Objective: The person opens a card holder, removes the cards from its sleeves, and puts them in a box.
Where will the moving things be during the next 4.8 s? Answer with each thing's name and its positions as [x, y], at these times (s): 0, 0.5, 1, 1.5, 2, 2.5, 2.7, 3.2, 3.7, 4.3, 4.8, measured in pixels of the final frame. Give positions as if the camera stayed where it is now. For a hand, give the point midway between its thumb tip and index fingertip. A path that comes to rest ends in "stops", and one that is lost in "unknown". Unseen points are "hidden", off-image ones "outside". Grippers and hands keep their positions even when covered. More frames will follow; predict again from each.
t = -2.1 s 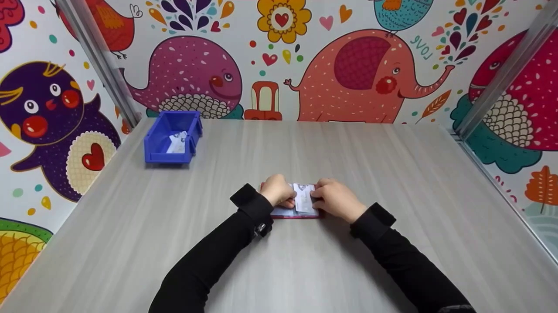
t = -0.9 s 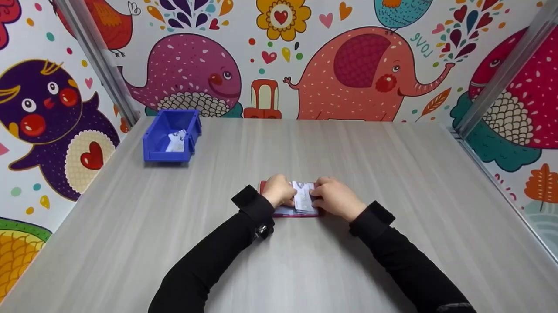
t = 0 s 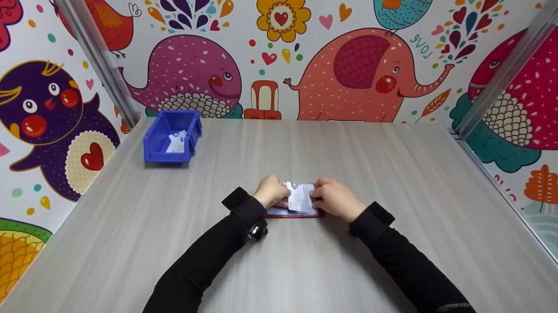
white printed card: [298, 197] [296, 196] [285, 195] [275, 190] [267, 188] [233, 173] [216, 167] [188, 157] [167, 147] [164, 143] [176, 143]
left hand: [286, 199] [283, 198] [274, 195] [266, 192] [258, 189] [223, 174] [205, 169] [175, 159] [153, 156] [152, 153] [157, 145]

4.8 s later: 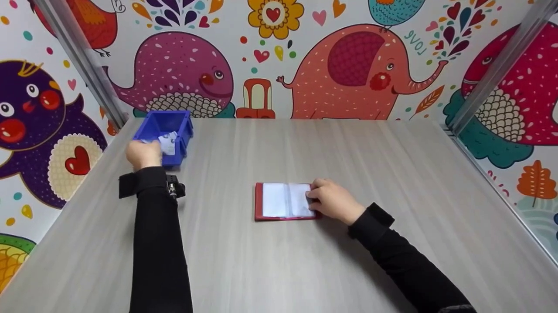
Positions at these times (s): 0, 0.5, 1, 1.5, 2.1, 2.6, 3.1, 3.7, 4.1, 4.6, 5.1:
left hand: [147, 148] [148, 144] [153, 144] [171, 145] [208, 158] [243, 177] [264, 191] [274, 202] stops

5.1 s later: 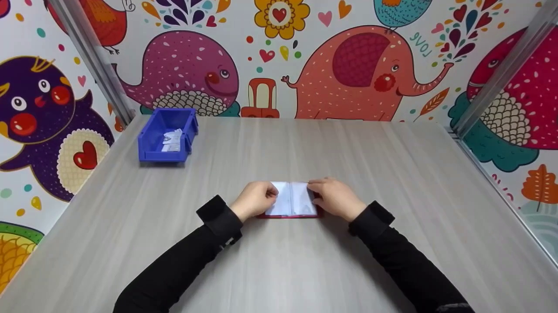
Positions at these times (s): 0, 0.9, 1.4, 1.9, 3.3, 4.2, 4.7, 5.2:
left hand: [274, 201] [274, 200] [274, 203] [275, 204] [296, 210] [290, 204] [276, 207] [268, 202]

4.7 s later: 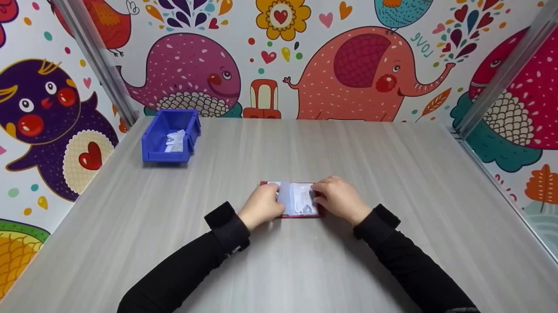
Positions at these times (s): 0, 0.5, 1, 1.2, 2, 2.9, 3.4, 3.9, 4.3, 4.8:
left hand: [278, 207] [270, 202] [266, 205] [266, 205] [265, 204] [284, 195] [289, 199] [290, 202] stops

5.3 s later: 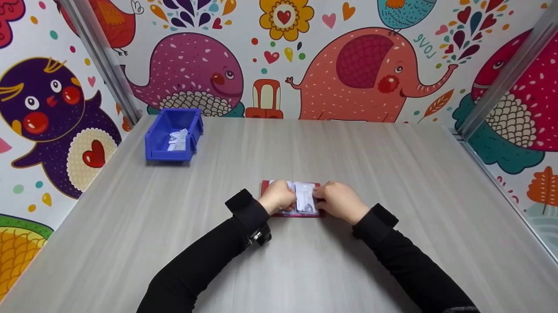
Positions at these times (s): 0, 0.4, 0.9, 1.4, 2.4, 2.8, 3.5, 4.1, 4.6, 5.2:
white printed card: [305, 197] [305, 197] [305, 197] [303, 196] [291, 195] [278, 189] [247, 173] [182, 144] [164, 142] [164, 138]
left hand: [292, 204] [294, 205] [293, 205] [289, 204] [279, 200] [266, 194] [234, 178] [172, 155] [153, 153] [156, 146]

